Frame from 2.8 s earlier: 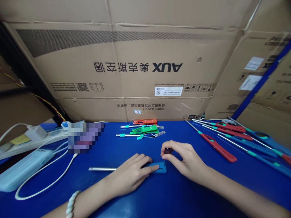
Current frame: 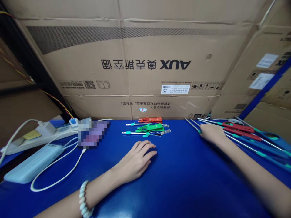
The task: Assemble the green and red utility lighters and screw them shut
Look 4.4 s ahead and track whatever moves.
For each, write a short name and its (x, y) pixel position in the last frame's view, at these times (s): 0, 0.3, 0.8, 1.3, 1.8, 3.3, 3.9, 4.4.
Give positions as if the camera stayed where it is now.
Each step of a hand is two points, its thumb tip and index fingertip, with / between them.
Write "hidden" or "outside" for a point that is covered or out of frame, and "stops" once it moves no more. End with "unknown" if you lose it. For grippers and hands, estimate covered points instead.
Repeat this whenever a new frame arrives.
blue utility lighter: (198, 129) (216, 144) stops
green lighter cover half: (151, 127) (151, 127) (151, 127) (155, 128) (154, 143) (155, 144) (155, 143) (152, 141)
green lighter base half: (151, 130) (151, 130) (151, 130) (156, 131) (155, 147) (158, 151) stops
metal nozzle tube with wires: (139, 134) (139, 134) (139, 134) (141, 135) (140, 150) (142, 161) stops
clear fuel tank: (166, 131) (166, 131) (166, 131) (167, 133) (166, 149) (170, 157) stops
left hand: (149, 160)/(158, 155) (144, 152)/(152, 148) (139, 140)/(143, 132) (149, 137)/(154, 131) (147, 155)/(156, 145) (151, 147)/(152, 144) (151, 146)/(152, 145) (150, 144)/(151, 141)
right hand: (202, 132)/(202, 132) (185, 130)/(178, 129) (175, 140)/(167, 136) (171, 141)/(165, 135) (171, 148)/(169, 152) (168, 145)/(165, 142) stops

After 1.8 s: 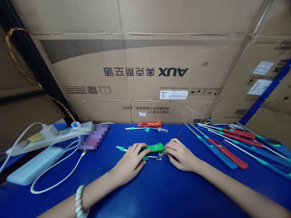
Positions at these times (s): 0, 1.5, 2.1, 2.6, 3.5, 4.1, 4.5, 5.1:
metal nozzle tube with wires: (138, 154) (141, 164) stops
clear fuel tank: (163, 154) (168, 162) (168, 162) (168, 162) (167, 163) (167, 163) (167, 163) (166, 160)
left hand: (145, 159)/(154, 150) (148, 152)/(150, 148) (149, 151)/(150, 150) (149, 148)/(150, 145) (144, 150)/(146, 152) (158, 143)/(159, 148) (159, 144)/(158, 148) (152, 137)/(151, 138)
right hand: (169, 153)/(166, 157) (166, 150)/(163, 147) (166, 149)/(164, 148) (167, 148)/(165, 147) (168, 155)/(171, 158) (171, 160)/(173, 163) (170, 165)/(172, 163) (166, 163)/(169, 162)

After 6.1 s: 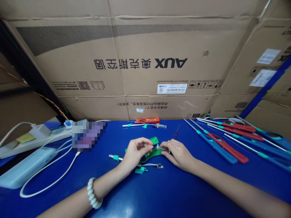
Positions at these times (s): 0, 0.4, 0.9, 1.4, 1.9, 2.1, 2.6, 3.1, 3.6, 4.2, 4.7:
clear fuel tank: (162, 148) (166, 150) (165, 159) (164, 156) (162, 156) (162, 156) (161, 156) (162, 155) (163, 148) (162, 154) (163, 151)
left hand: (155, 147)/(153, 146) (158, 149)/(154, 150) (162, 153)/(159, 153) (159, 153)/(158, 163) (158, 154)/(156, 164) (158, 154)/(156, 165) (159, 154)/(154, 165) (158, 153)/(157, 163) (145, 146)/(146, 149) (142, 143)/(144, 146) (153, 158)/(156, 161)
right hand: (162, 152)/(161, 149) (166, 149)/(163, 152) (164, 155)/(162, 159) (162, 158)/(161, 156) (161, 156)/(161, 158) (161, 157)/(163, 160) (161, 156)/(164, 160) (160, 155)/(162, 157) (163, 149)/(162, 151) (161, 155)/(162, 157) (163, 153)/(163, 154)

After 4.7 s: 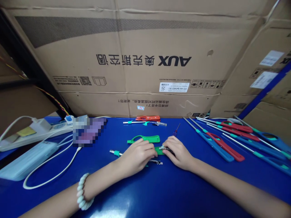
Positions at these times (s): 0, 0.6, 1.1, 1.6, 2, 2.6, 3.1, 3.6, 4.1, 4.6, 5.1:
clear fuel tank: (164, 148) (167, 145) (166, 145) (164, 147) (163, 148) (164, 149) (163, 152) (162, 152) stops
left hand: (154, 154)/(156, 157) (157, 158)/(155, 161) (154, 160)/(151, 163) (152, 145)/(153, 149) (155, 148)/(156, 153) (155, 149)/(156, 153) (154, 150)/(154, 155) (154, 151)/(154, 156) stops
right hand: (163, 149)/(163, 150) (166, 147)/(166, 148) (166, 147)/(165, 148) (161, 150)/(162, 148) (161, 151)/(161, 149) (162, 151)/(161, 149) (161, 153)/(160, 151) (161, 154)/(159, 151) stops

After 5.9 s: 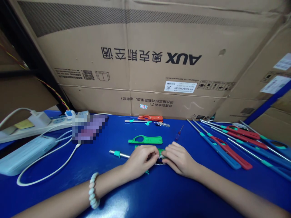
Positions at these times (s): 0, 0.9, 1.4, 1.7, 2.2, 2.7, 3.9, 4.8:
green lighter base half: (157, 151) (157, 151) (157, 151) (153, 153) (154, 156) (154, 162) stops
metal nozzle tube with wires: (129, 157) (135, 158) (135, 160) (136, 159) (136, 158) (135, 156) (135, 158) (136, 160)
clear fuel tank: (165, 157) (166, 152) (167, 154) (169, 155) (171, 158) (172, 159) (167, 158) (166, 159)
left hand: (157, 154)/(157, 161) (141, 158)/(140, 159) (141, 158)/(140, 161) (144, 160)/(151, 160) (143, 161)/(153, 161) (141, 158)/(151, 158) (140, 157)/(145, 161) (139, 160)/(143, 163)
right hand: (163, 159)/(162, 158) (163, 155)/(164, 154) (164, 157)/(164, 155) (167, 157)/(165, 157) (168, 160)/(168, 160) (170, 163)/(170, 163) (166, 159)/(163, 158) (165, 160)/(162, 158)

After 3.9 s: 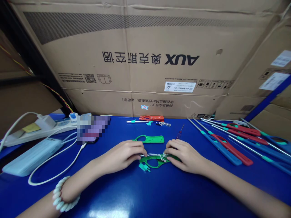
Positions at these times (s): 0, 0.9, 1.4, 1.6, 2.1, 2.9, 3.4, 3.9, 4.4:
left hand: (143, 156)/(148, 159) (142, 159)/(146, 162) (142, 157)/(144, 161) (141, 156)/(144, 159) (141, 156)/(144, 159) (140, 154)/(152, 153) stops
right hand: (168, 156)/(165, 156) (167, 158)/(164, 156) (166, 158)/(164, 157) (165, 159)/(163, 158) (165, 157)/(163, 154) (169, 156)/(167, 160) (170, 156)/(159, 156) stops

